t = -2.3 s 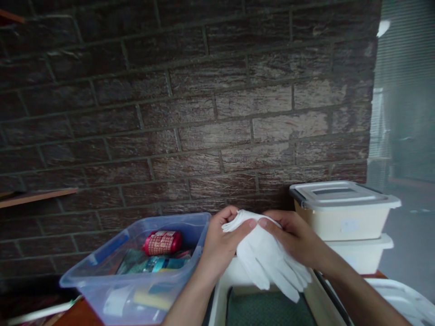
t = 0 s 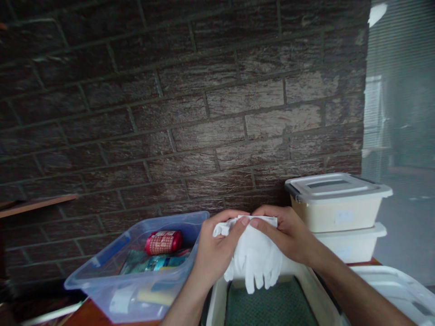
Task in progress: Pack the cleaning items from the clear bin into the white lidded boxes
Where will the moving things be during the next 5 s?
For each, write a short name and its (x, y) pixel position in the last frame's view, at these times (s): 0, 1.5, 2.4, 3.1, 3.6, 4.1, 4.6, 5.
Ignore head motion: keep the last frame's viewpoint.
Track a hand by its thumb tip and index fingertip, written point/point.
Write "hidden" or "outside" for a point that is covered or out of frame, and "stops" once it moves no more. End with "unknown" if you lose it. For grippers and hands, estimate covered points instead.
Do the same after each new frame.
left hand: (250, 217)/(251, 219) (251, 225)/(251, 223) (245, 222)/(246, 218) (246, 220)/(246, 219) (252, 226)/(253, 221) (241, 216)/(241, 222) (245, 221)/(245, 212) (253, 225)/(254, 226)
right hand: (253, 225)/(250, 230) (260, 226)/(254, 222) (264, 223)/(258, 221) (260, 230)/(254, 215) (257, 232)/(248, 229) (261, 222)/(256, 221) (265, 213)/(256, 210) (251, 246)/(244, 221)

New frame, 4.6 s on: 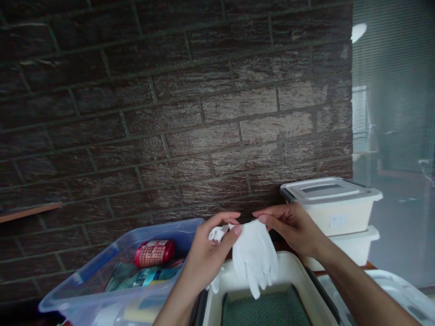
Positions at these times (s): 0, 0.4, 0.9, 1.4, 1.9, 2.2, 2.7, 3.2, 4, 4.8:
white fabric glove: (254, 254) (251, 264) (271, 271) (237, 231) (221, 226) (227, 249) (262, 262) (253, 259) (251, 259) (289, 244)
white fabric glove: (217, 235) (223, 241) (230, 241) (207, 265) (193, 259) (209, 238) (219, 242) (214, 237) (189, 321) (239, 269)
left hand: (241, 228)/(241, 219) (249, 232)/(250, 234) (245, 231)/(249, 233) (215, 214)/(215, 215) (193, 207)/(192, 209) (231, 227)/(232, 230) (246, 237)/(246, 238) (240, 230)/(234, 241) (226, 249)/(220, 254) (229, 223)/(244, 211)
right hand: (261, 220)/(252, 217) (246, 255)/(239, 228) (243, 251)/(243, 258) (247, 251)/(250, 262) (262, 250)/(274, 266) (260, 249)/(253, 237) (258, 233)/(263, 249) (270, 285)/(267, 275) (276, 245)/(276, 255) (264, 216)/(259, 221)

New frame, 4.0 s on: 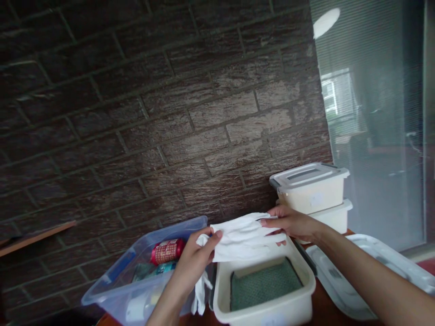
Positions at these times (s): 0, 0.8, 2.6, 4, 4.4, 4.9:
white fabric glove: (245, 238) (272, 222) (257, 215) (211, 210) (206, 234) (198, 235)
white fabric glove: (201, 285) (235, 245) (241, 252) (245, 231) (226, 221) (217, 219)
left hand: (224, 233)/(220, 239) (223, 213)/(235, 202) (237, 225)/(239, 226) (232, 212)/(235, 221) (204, 208)/(206, 209) (193, 206)/(196, 207)
right hand: (262, 224)/(265, 233) (251, 204)/(248, 208) (255, 201)/(248, 198) (234, 233)/(238, 245) (236, 238)/(243, 249) (251, 232)/(260, 242)

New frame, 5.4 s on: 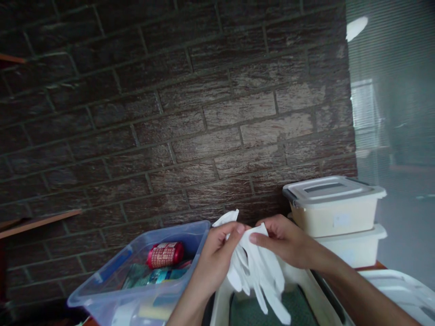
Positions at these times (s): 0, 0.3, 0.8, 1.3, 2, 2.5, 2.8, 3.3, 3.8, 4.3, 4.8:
white fabric glove: (235, 263) (235, 254) (241, 224) (261, 241) (265, 236) (267, 246) (263, 248) (261, 246) (264, 245) (262, 247) (270, 236)
white fabric glove: (263, 264) (271, 258) (243, 276) (255, 250) (258, 240) (261, 249) (258, 252) (257, 248) (261, 248) (259, 250) (267, 238)
left hand: (245, 226)/(251, 235) (239, 222)/(226, 199) (248, 226)/(238, 235) (252, 230)/(256, 228) (245, 225)/(242, 219) (245, 227)/(240, 225) (246, 227)/(239, 215) (248, 228)/(245, 220) (245, 226)/(243, 226) (241, 221)/(235, 213) (263, 244)/(260, 236)
right hand: (253, 239)/(256, 250) (263, 229)/(256, 240) (241, 247)/(236, 250) (253, 226)/(250, 228) (258, 216)/(255, 221) (255, 226)/(253, 224) (255, 228)/(252, 222) (255, 228)/(252, 220) (260, 219)/(258, 227) (259, 224)/(256, 218) (269, 213)/(268, 213)

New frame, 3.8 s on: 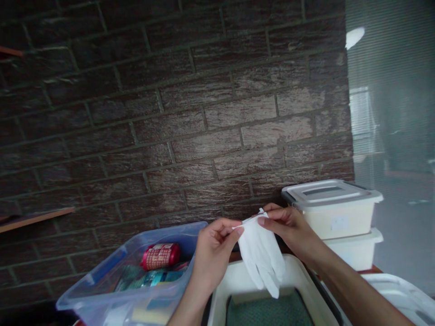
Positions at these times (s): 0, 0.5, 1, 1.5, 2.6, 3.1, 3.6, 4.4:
white fabric glove: (264, 248) (262, 250) (270, 239) (266, 245) (263, 259) (255, 251) (256, 267) (266, 292)
white fabric glove: (260, 251) (258, 253) (266, 240) (264, 247) (259, 260) (252, 253) (253, 269) (264, 293)
left hand: (245, 228)/(243, 229) (241, 223)/(235, 214) (263, 247)/(260, 239) (251, 236)/(248, 245) (242, 228)/(246, 227) (242, 227)/(240, 214) (252, 237)/(252, 243) (245, 267)/(242, 269)
right hand: (260, 221)/(258, 230) (259, 227)/(256, 221) (269, 216)/(268, 215) (272, 211)/(272, 209) (263, 222)/(258, 220) (262, 224)/(259, 206) (255, 250)/(246, 231) (276, 283)/(271, 283)

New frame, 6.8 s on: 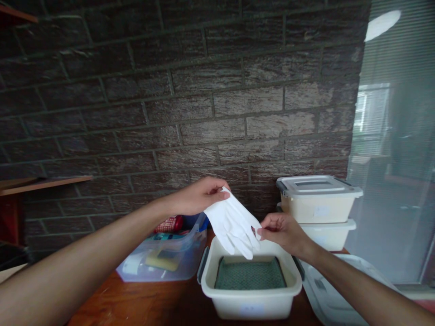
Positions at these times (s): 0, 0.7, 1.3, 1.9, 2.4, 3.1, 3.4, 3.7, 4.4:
white fabric glove: (233, 222) (234, 214) (234, 216) (238, 219) (239, 218) (237, 214) (237, 214) (239, 213) (241, 217)
white fabric glove: (231, 223) (232, 214) (232, 216) (236, 219) (237, 218) (236, 214) (236, 214) (237, 213) (239, 217)
left hand: (233, 195)/(230, 203) (236, 186)/(234, 193) (237, 190)/(234, 196) (243, 191)/(239, 197) (240, 188)/(238, 194) stops
right hand: (257, 232)/(260, 234) (257, 230)/(264, 229) (258, 225)/(256, 220) (258, 229)/(265, 230) unknown

